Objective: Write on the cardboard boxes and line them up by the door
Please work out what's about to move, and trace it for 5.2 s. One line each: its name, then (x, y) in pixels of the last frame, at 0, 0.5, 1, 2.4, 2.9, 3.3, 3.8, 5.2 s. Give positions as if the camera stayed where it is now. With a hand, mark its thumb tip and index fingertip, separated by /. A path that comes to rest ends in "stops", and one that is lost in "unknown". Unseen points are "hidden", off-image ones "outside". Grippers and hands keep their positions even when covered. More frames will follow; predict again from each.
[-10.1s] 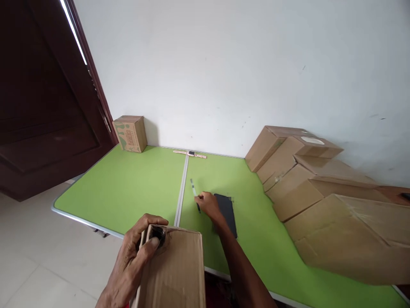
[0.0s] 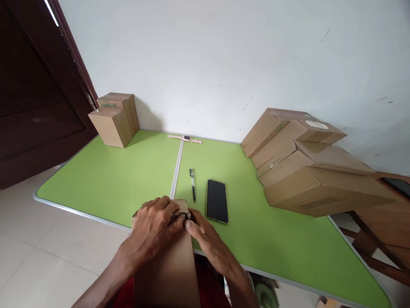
taped cardboard box with a damaged corner: (165, 257) (165, 255) (167, 265) (165, 256) (164, 256) (164, 257) (163, 268) (164, 261)
black and clear pen: (193, 185) (191, 180) (229, 225) hidden (193, 181) stops
black smartphone: (217, 201) (217, 201) (217, 201) (217, 201) (216, 196) (218, 205) (204, 248) (233, 203)
left hand: (178, 213)/(179, 216) (169, 234)/(179, 204) (177, 227)/(183, 206) (174, 229)/(179, 206) (173, 226)/(176, 205) (172, 227)/(176, 206) (170, 227)/(175, 208) (170, 225)/(172, 206)
right hand: (189, 217)/(179, 206) (186, 187)/(190, 191) (208, 212)/(202, 212) unknown

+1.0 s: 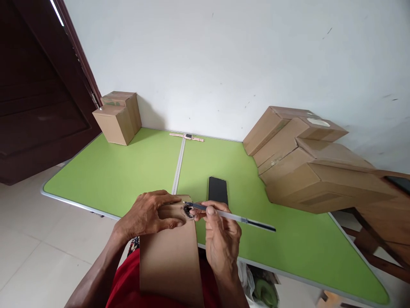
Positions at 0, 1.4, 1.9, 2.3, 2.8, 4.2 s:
taped cardboard box with a damaged corner: (170, 255) (168, 246) (167, 247) (167, 248) (166, 258) (167, 252)
black and clear pen: (231, 216) hidden (195, 178) stops
black smartphone: (218, 192) (218, 192) (218, 193) (220, 201) (206, 246) (235, 200)
left hand: (180, 220)/(186, 200) (177, 222)/(182, 200) (175, 220)/(178, 200) (175, 220)/(179, 200) (172, 220)/(178, 202) (173, 219)/(175, 200)

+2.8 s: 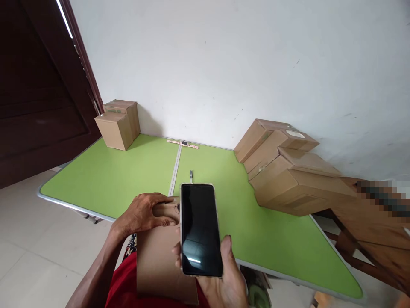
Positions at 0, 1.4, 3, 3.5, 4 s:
taped cardboard box with a damaged corner: (163, 255) (166, 250) (176, 210) (154, 188) (112, 169)
black smartphone: (201, 229) (227, 202) stops
left hand: (170, 219)/(175, 203) (171, 218)/(172, 201) (156, 219)/(155, 189) (159, 233)/(125, 194) (125, 190)/(102, 180)
right hand: (224, 233)/(190, 229) (235, 197)/(229, 202) unknown

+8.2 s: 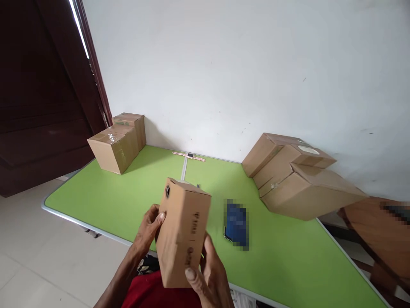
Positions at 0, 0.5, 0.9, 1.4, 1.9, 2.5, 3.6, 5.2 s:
narrow cardboard box with black print: (183, 233) (175, 254) (177, 271) (174, 275) (181, 273) (183, 276) (185, 272) (186, 268)
black and clear pen: (199, 187) (199, 187) (199, 187) (199, 187) (199, 187) (218, 230) (217, 203) (200, 196)
left hand: (166, 211)/(165, 217) (157, 224)/(154, 210) (171, 235)/(165, 216) (165, 238)/(163, 214) (171, 252)/(158, 213) (179, 253)/(162, 215) (177, 251)/(163, 216) (176, 247)/(163, 216)
right hand: (185, 261)/(194, 222) (201, 253)/(192, 230) (187, 234)/(201, 217) (179, 238)/(186, 229) (198, 205)/(200, 209) (191, 229)/(189, 227) (201, 199)/(197, 204) (240, 230)/(234, 221)

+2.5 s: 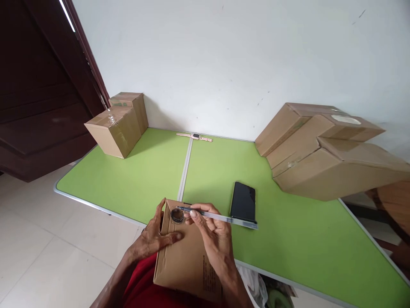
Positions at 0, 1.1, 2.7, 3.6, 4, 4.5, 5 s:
narrow cardboard box with black print: (186, 252) (189, 248) (191, 242) (216, 239) (195, 248) (196, 242) (199, 239)
black and clear pen: (218, 216) (221, 185) (205, 177) stops
black smartphone: (243, 204) (243, 204) (252, 205) (187, 237) (236, 213) (237, 202) (237, 196)
left hand: (181, 233)/(165, 197) (179, 231)/(166, 198) (179, 228)/(166, 198) (166, 246)/(173, 198) (183, 230)/(172, 199) stops
right hand: (192, 211)/(190, 209) (204, 181)/(201, 185) (246, 211)/(241, 201) (207, 231)/(176, 230) (257, 213)/(226, 206) unknown

